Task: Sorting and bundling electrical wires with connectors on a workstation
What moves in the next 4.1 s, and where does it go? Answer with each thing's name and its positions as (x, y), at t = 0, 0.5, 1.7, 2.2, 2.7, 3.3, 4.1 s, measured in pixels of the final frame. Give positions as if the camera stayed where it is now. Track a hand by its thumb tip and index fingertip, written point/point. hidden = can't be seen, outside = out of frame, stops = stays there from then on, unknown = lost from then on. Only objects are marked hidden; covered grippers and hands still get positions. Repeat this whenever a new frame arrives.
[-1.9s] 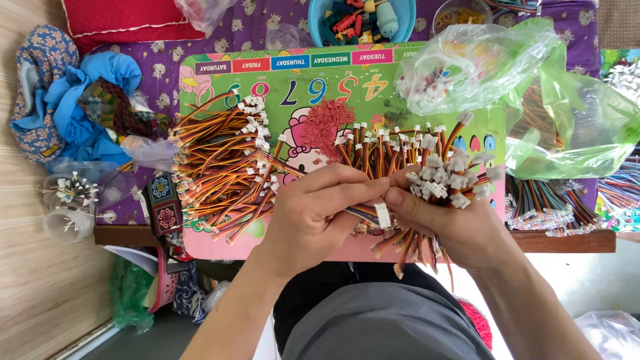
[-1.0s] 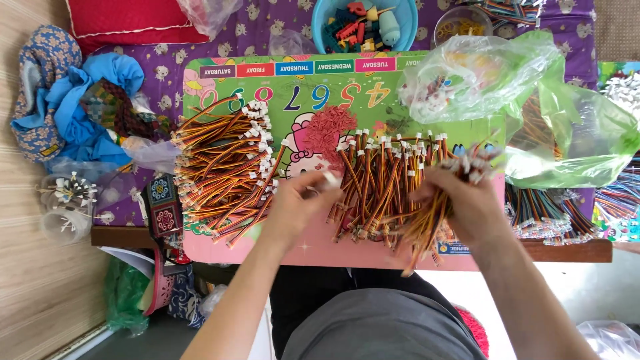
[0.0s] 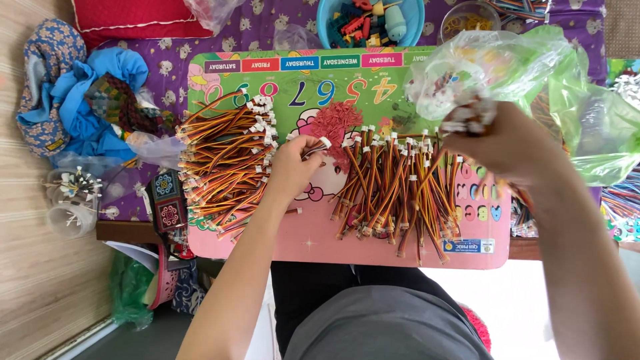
thick bundle of orange wires with white connectors: (475, 128) (458, 176) (440, 201) (453, 188) (430, 113) (450, 130) (412, 191)
short dark cable with wide white connector: (319, 145) (348, 158) (376, 209) (325, 170) (321, 158) (325, 160) (355, 172)
left hand: (320, 155)/(322, 151) (363, 172)/(367, 156) (375, 210)/(388, 187) (349, 182)/(342, 165) (320, 165)/(319, 159) (319, 164)/(319, 157) (354, 174)/(361, 165)
right hand: (447, 144)/(451, 147) (411, 180)/(408, 173) (387, 206)/(386, 201) (433, 161)/(442, 169) (415, 141)/(427, 133) (422, 150)/(431, 143) (370, 178)/(371, 180)

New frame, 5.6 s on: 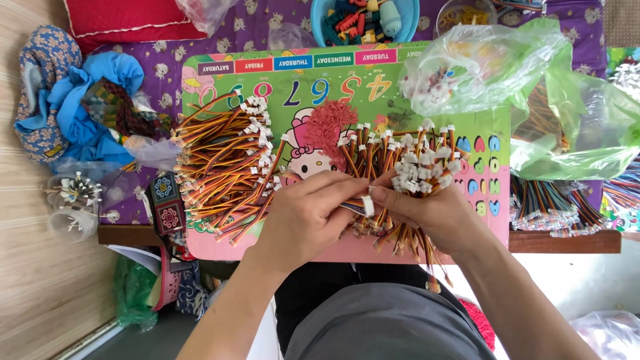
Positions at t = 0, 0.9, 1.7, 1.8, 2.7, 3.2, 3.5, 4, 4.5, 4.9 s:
thick bundle of orange wires with white connectors: (422, 190) (425, 197) (382, 226) (376, 229) (383, 190) (334, 158) (214, 130) (220, 126) stops
short dark cable with wide white connector: (361, 206) (369, 207) (348, 179) (357, 182) (345, 215) (305, 195) (201, 143) (205, 125) (340, 187) (388, 178)
row of loose orange and brown wires: (385, 172) (385, 172) (385, 172) (385, 172) (385, 172) (385, 172) (382, 178) (387, 176) (388, 177) (420, 173)
left hand: (353, 199)/(365, 188) (368, 211)/(372, 194) (345, 185)/(350, 150) (356, 190)/(366, 152) (371, 236)/(366, 181) (308, 201)/(314, 174) (200, 147)/(200, 129) (226, 137)/(206, 109) (367, 194)/(344, 187) (408, 187)/(390, 182)
right hand: (375, 192)/(375, 191) (374, 207)/(373, 201) (340, 220)/(343, 215) (339, 236)/(343, 225) (359, 176)/(364, 179) (305, 181)/(309, 147) (336, 157)/(363, 107) (364, 164)/(402, 105) (384, 192)/(460, 147) (410, 191)/(455, 157)

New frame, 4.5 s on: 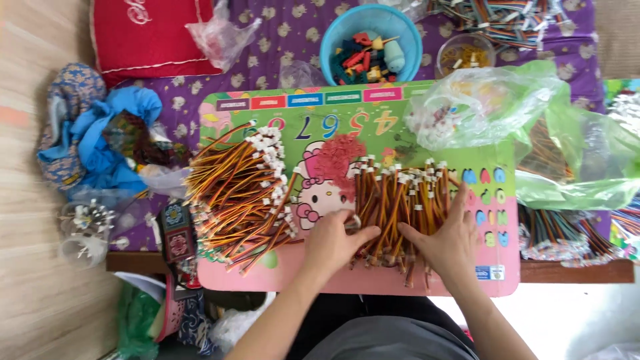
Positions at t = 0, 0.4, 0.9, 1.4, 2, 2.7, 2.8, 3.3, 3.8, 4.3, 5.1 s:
short dark cable with wide white connector: (353, 221) (399, 211) (342, 206) (371, 160) (349, 177) (372, 237) (373, 240) (365, 245) (380, 240) (375, 168) (357, 196)
row of loose orange and brown wires: (402, 215) (433, 212) stops
small bunch of orange wires with white connectors: hidden hidden (432, 192) (454, 211) (380, 218) (386, 218) (386, 221) (388, 229) (393, 232) (537, 238) (443, 230)
left hand: (380, 228)/(356, 220) (419, 220)/(401, 214) (352, 216)/(348, 209) (363, 166)/(365, 164) (369, 188)/(369, 184) (375, 231)/(387, 222) (374, 227)/(387, 221) (378, 274)/(386, 223) (387, 243)/(387, 228) (370, 173)/(369, 173) (377, 206)/(379, 195)
right hand: (396, 225)/(468, 183) (422, 225)/(464, 192) (430, 166)/(433, 163) (477, 201)/(470, 197) (402, 207)/(396, 205) (390, 223)/(393, 200) (389, 225)/(382, 224) (391, 232)/(380, 224) (385, 238)/(374, 235) (505, 206)/(514, 195) (405, 220)/(398, 216)

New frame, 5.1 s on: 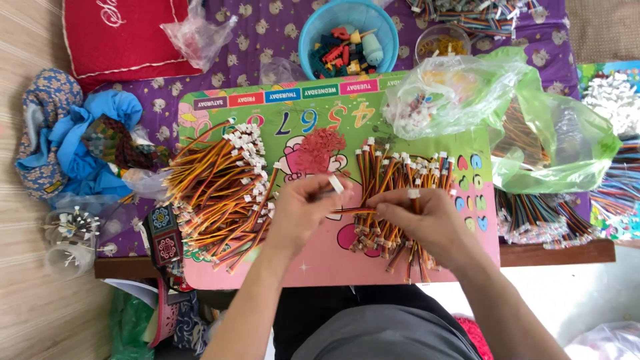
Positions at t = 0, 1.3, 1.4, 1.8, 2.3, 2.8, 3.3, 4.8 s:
short dark cable with wide white connector: (331, 186) (359, 229) (362, 229) (348, 163) (326, 153) (319, 158) (334, 190) (355, 219)
small bunch of orange wires with white connectors: (416, 215) (408, 227) (408, 227) (443, 196) (431, 153) (459, 166) (471, 178) (417, 216)
left hand: (351, 195)/(352, 185) (363, 231)/(367, 215) (365, 233)/(368, 217) (350, 172)/(348, 168) (330, 163)/(332, 158) (332, 165)/(332, 162) (331, 193)/(331, 190) (368, 214)/(367, 202)
right hand: (379, 208)/(373, 204) (360, 226)/(353, 223) (361, 231)/(353, 229) (447, 157)/(452, 171) (405, 158)/(408, 154) (410, 157)/(408, 158) (421, 160)/(420, 163) (372, 211)/(366, 210)

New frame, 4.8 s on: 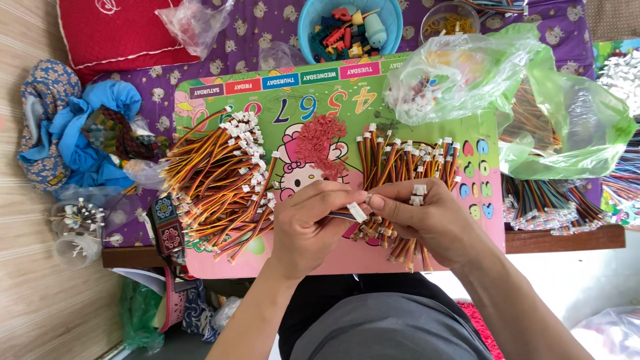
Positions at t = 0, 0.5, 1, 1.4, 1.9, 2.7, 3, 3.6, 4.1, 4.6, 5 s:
short dark cable with wide white connector: (351, 212) (360, 217) (342, 157) (349, 153) (347, 148) (357, 207) (353, 212) (362, 207) (320, 159) (349, 165) (333, 157)
small bunch of orange wires with white connectors: (417, 208) (411, 216) (456, 196) (426, 155) (478, 166) (413, 208) (408, 210) (406, 210) (515, 179) (498, 150) (585, 168)
left hand: (365, 207)/(363, 194) (361, 221)/(361, 202) (344, 162)/(343, 158) (342, 163)/(339, 157) (349, 162)/(353, 154) (353, 204)/(365, 192) (354, 208)/(365, 189) (363, 211)/(364, 197) (328, 165)/(326, 163) (333, 168)/(339, 169) (336, 162)/(339, 163)
right hand: (370, 203)/(364, 201) (365, 213)/(356, 209) (461, 148)/(470, 166) (411, 150)/(415, 148) (434, 157)/(433, 146) (368, 196)/(367, 195) (366, 202)/(361, 195) (367, 206)/(359, 197) (486, 136)/(500, 141) (464, 151)/(468, 152) (521, 133)/(518, 127)

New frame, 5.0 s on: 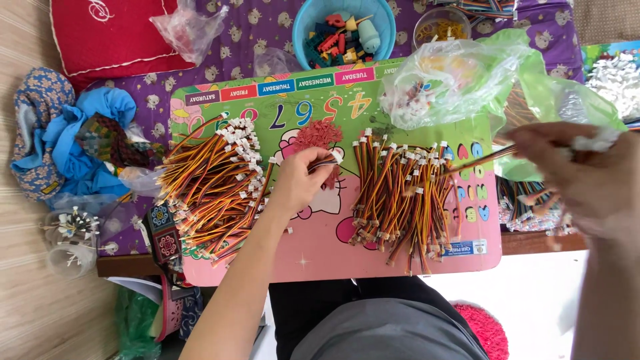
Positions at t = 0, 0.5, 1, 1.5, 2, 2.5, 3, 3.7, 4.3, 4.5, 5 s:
short dark cable with wide white connector: (330, 159) (360, 182) (342, 174) (348, 206) (345, 213) (345, 237) (350, 221) (347, 156) (338, 142) (339, 163) (333, 147)
small bunch of orange wires with white connectors: (578, 165) (477, 188) (405, 207) (400, 218) (403, 218) (397, 222) (396, 219) (516, 176) (532, 177) (465, 193) (404, 196)
left hand: (333, 164)/(336, 164) (350, 188)/(350, 188) (350, 181)/(352, 189) (352, 206)/(357, 195) (345, 217)/(352, 202) (347, 222)/(354, 216) (351, 224)/(354, 207) (336, 155)/(340, 155) (333, 149)/(339, 143) (331, 165)/(337, 155) (346, 162)/(346, 158)
right hand: (515, 132)/(512, 126) (432, 178)/(429, 180) (370, 195)/(371, 194) (363, 201)/(355, 200) (360, 208)/(357, 185) (347, 216)/(345, 213) (351, 223)/(345, 217) (483, 155)/(486, 151) (496, 167)/(483, 161) (431, 187)/(424, 176) (371, 175)/(366, 174)

